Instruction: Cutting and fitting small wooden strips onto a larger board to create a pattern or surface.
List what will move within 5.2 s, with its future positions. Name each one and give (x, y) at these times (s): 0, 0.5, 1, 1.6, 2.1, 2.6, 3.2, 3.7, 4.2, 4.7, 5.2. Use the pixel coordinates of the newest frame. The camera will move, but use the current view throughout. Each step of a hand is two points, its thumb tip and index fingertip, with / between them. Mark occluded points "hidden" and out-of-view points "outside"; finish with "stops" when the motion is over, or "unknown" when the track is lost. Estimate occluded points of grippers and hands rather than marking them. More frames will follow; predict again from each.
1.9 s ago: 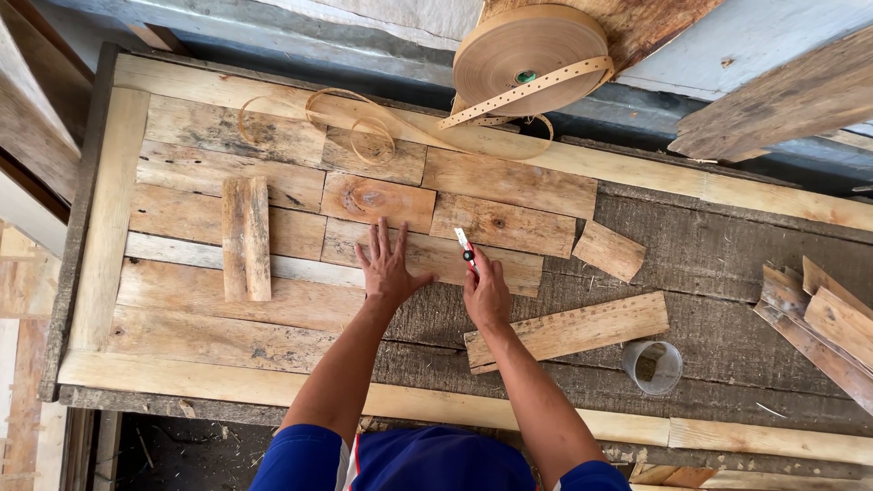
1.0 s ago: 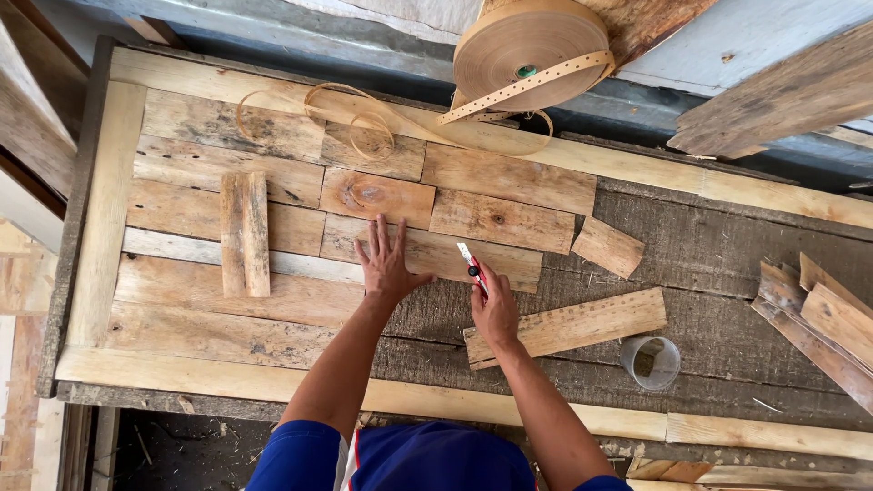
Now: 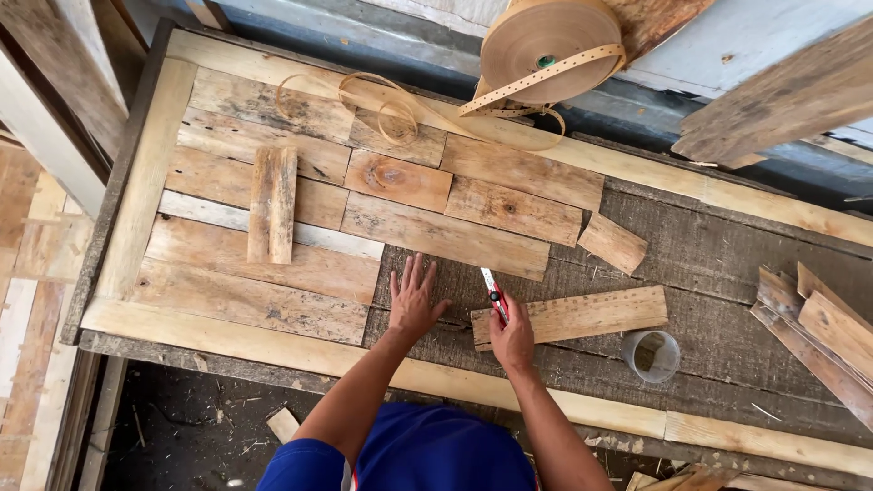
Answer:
red utility knife: (495, 296) (494, 283) (488, 215) (499, 222) (490, 243) (476, 239) (473, 237) (471, 237) (472, 237) (476, 238) (487, 240)
left hand: (449, 301)/(431, 260) (434, 237)/(435, 224) (427, 216)/(442, 202) (450, 219)/(461, 200) stops
right hand: (493, 311)/(506, 291) (492, 294)/(500, 282) (489, 226)/(496, 223) (501, 232)/(506, 229) (497, 249)/(491, 236) (482, 248)/(476, 229) (485, 247)/(474, 227) (492, 247)/(473, 229) (494, 246)/(476, 230) (490, 250)/(479, 231) (499, 250)/(489, 233)

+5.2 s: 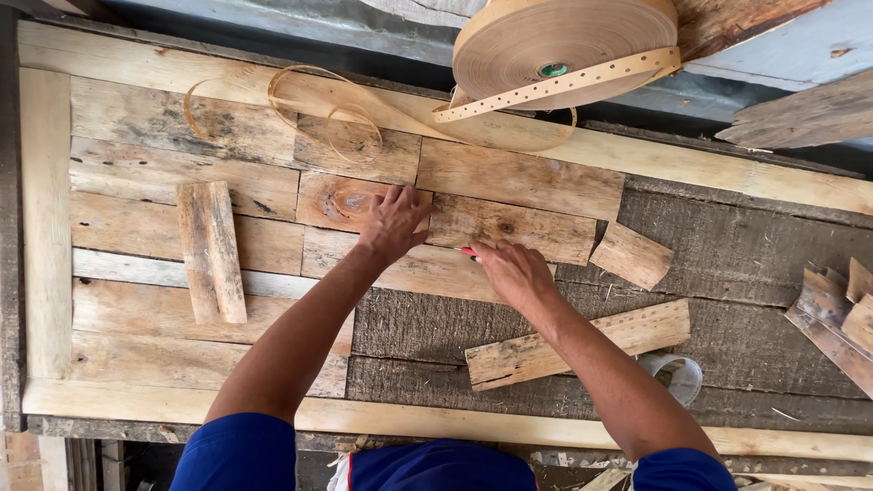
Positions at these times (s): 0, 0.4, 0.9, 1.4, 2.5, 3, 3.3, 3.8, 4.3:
red utility knife: (472, 252) (478, 254) (493, 256) (503, 258) (463, 233) (465, 263) (448, 315) (444, 325) (444, 325)
left hand: (430, 236)/(434, 208) (428, 238)/(434, 209) (428, 237)/(432, 209) (427, 235)/(432, 206) (424, 231)/(428, 204) (422, 228)/(428, 201) (418, 225)/(419, 198) (397, 282)/(395, 245) (393, 276)/(392, 242)
right hand: (487, 264)/(474, 242) (494, 265)/(482, 244) (507, 266)/(493, 245) (520, 268)/(507, 249) (456, 242)/(464, 239) (456, 274)/(461, 271) (450, 321)/(457, 311) (449, 299)/(463, 277) (450, 288)/(464, 256)

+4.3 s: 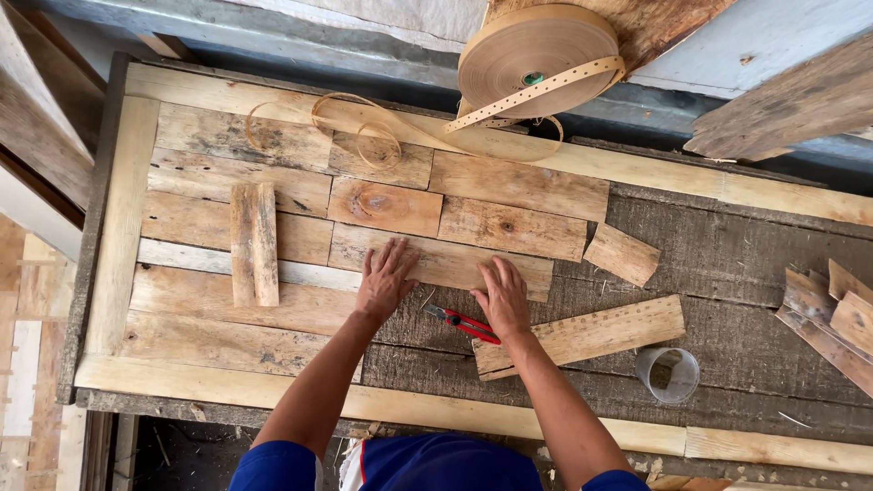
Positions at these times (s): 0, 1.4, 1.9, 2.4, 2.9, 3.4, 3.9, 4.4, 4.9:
red utility knife: (464, 323) (464, 323) (464, 323) (464, 323) (464, 323) (463, 316) (493, 331) (562, 359) (597, 368)
long speckled wood strip: (580, 337) (580, 337) (580, 337) (580, 337) (580, 337) (580, 337) (580, 337) (580, 337) (603, 346)
left hand: (417, 282)/(417, 251) (429, 276)/(416, 236) (428, 277)/(416, 236) (430, 278)/(416, 235) (392, 256)/(406, 234) (420, 314)/(420, 311) (445, 344)/(442, 338) (439, 301)/(427, 294) (492, 331)/(487, 322)
right hand: (470, 294)/(482, 264) (467, 291)/(482, 252) (468, 292)/(479, 253) (469, 291)/(479, 252) (481, 291)/(488, 267) (464, 328)/(468, 308) (490, 330)/(499, 315) (547, 347)/(559, 346) (590, 346)/(592, 345)

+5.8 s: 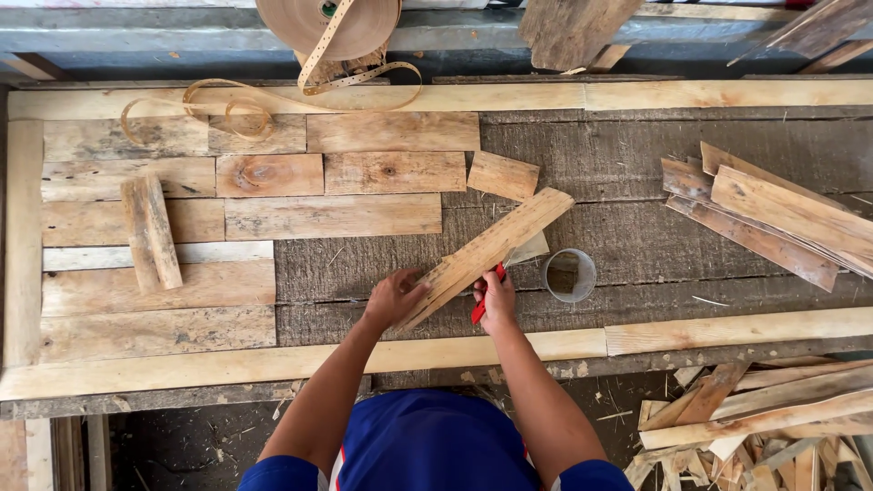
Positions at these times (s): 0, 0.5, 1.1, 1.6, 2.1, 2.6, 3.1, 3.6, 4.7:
red utility knife: (488, 292) (491, 303) (476, 287) (461, 283) (441, 269) (414, 257) (415, 257) (425, 257) (414, 223)
long speckled wood strip: (480, 261) (487, 261) (454, 252) (427, 257) (388, 255) (367, 258) (369, 258) (377, 271) (370, 231)
left hand: (428, 286)/(413, 272) (434, 295)/(429, 291) (431, 295)/(431, 295) (419, 286)/(420, 282) (399, 283)/(402, 280) (363, 276)/(368, 277) (326, 266)/(319, 264) (328, 271)/(318, 275) (318, 272)/(308, 266)
right hand: (485, 270)/(486, 270) (489, 275)/(492, 279) (459, 275)/(464, 274) (444, 276)/(446, 269) (426, 269)/(440, 267) (403, 258)/(421, 259) (405, 262)/(412, 262) (415, 265)/(431, 265) (409, 233)/(420, 228)

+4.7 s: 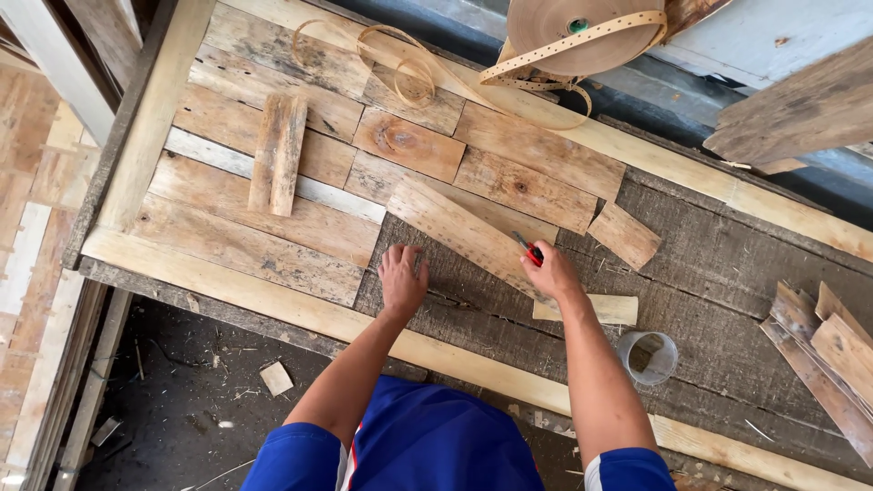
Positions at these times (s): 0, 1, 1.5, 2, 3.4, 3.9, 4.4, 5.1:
red utility knife: (532, 254) (528, 241) (526, 238) (525, 239) (457, 226) (414, 216) stops
left hand: (426, 263)/(417, 251) (428, 267)/(420, 230) stops
right hand: (521, 260)/(531, 258) (518, 253)/(527, 248) (519, 248)/(527, 246) (517, 247)/(526, 244) (456, 235)/(455, 223) (427, 227)/(413, 203) (427, 224)/(410, 205) (429, 225)/(407, 208)

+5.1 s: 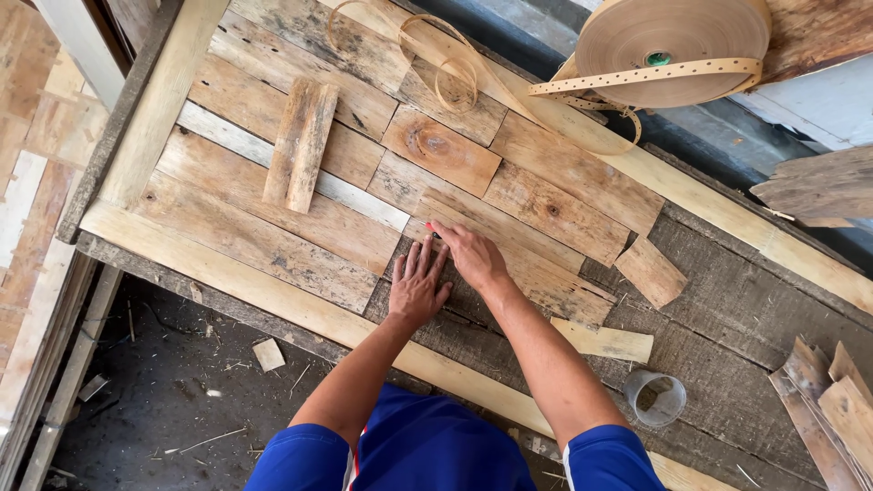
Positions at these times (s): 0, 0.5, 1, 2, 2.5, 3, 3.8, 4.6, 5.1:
red utility knife: (434, 229) (439, 233) (452, 239) (496, 222) (538, 214) (554, 224) (534, 189) stops
left hand: (451, 284)/(444, 245) (450, 284)/(443, 245) (451, 284)/(444, 244) (454, 278)/(446, 238) (487, 252)/(481, 213) (503, 243)/(507, 214) stops
right hand: (454, 242)/(433, 222) (461, 245)/(438, 223) (466, 249)/(455, 228) (495, 232)/(503, 231) (532, 222)/(542, 221) (546, 231)/(560, 221) (533, 204)/(546, 176) (526, 211)/(545, 180) (525, 217)/(545, 184)

